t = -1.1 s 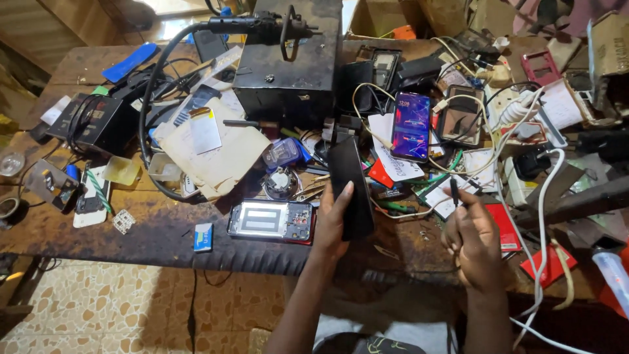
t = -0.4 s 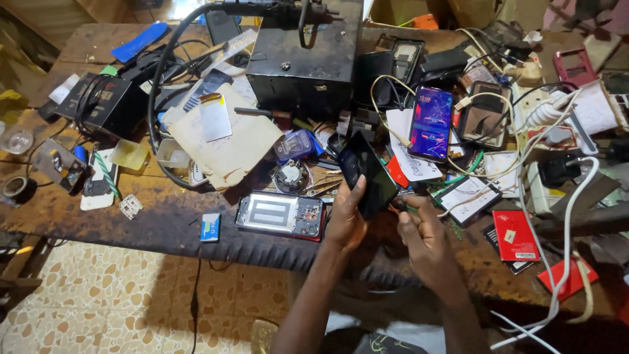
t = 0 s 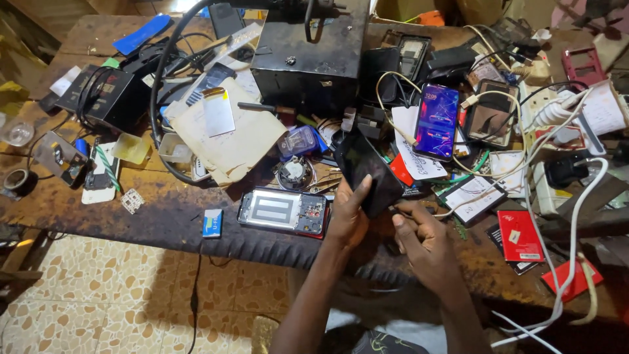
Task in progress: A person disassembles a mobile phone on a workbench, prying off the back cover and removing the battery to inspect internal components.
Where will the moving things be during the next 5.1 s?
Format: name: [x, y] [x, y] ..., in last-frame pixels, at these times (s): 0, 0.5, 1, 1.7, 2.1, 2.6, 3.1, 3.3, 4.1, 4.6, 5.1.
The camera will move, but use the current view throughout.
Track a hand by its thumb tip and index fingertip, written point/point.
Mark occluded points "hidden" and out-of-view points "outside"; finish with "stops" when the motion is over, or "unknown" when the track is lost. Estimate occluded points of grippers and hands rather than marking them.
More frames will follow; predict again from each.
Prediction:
black smartphone: [369, 174] [368, 173] [371, 176] [372, 173] [372, 181] [371, 183] [363, 173] [368, 173] [342, 183] [357, 174] [374, 146]
black charging cable: [401, 213] [405, 220] [399, 218] [395, 216] [387, 215] [383, 214] [470, 232] [476, 223] stops
cream charging cable: [378, 88] [378, 88] [378, 88] [378, 88] [378, 88] [378, 88] [378, 88] [378, 88] [378, 88] [381, 96] [409, 143]
left hand: [369, 179]/[368, 157] [375, 183]/[356, 152] [372, 183]/[371, 161] [371, 182]/[374, 165] [365, 179]/[373, 171] [364, 179]/[378, 177] [368, 187]/[350, 155] [375, 191]/[359, 160] [336, 187]/[343, 177] [351, 178]/[355, 160] [362, 145]/[374, 138]
right hand: [397, 219]/[389, 213] [404, 224]/[393, 217] [400, 223]/[390, 215] [394, 224]/[386, 217] [385, 221]/[379, 212] [382, 221]/[376, 213] [478, 196]/[495, 172] [426, 214]/[419, 200] [379, 223]/[380, 208] [409, 141]/[412, 133] [481, 152]/[456, 149]

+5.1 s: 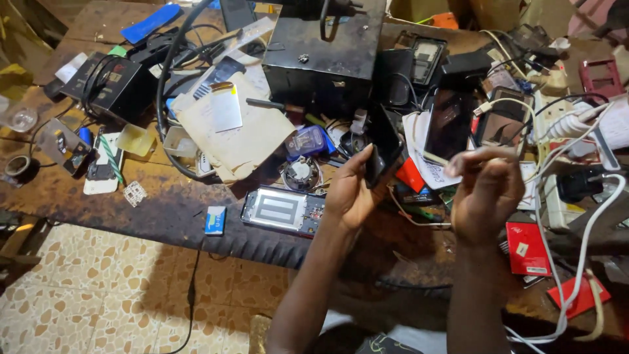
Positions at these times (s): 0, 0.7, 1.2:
black smartphone: [383, 149] [393, 142] [387, 131]
cream charging cable: [421, 149] [412, 208] [416, 209]
left hand: [371, 148]/[383, 140] [384, 146]/[391, 134] [386, 144]/[368, 114]
right hand: [497, 163]/[470, 158] [429, 177]/[423, 176] [431, 182]/[421, 184]

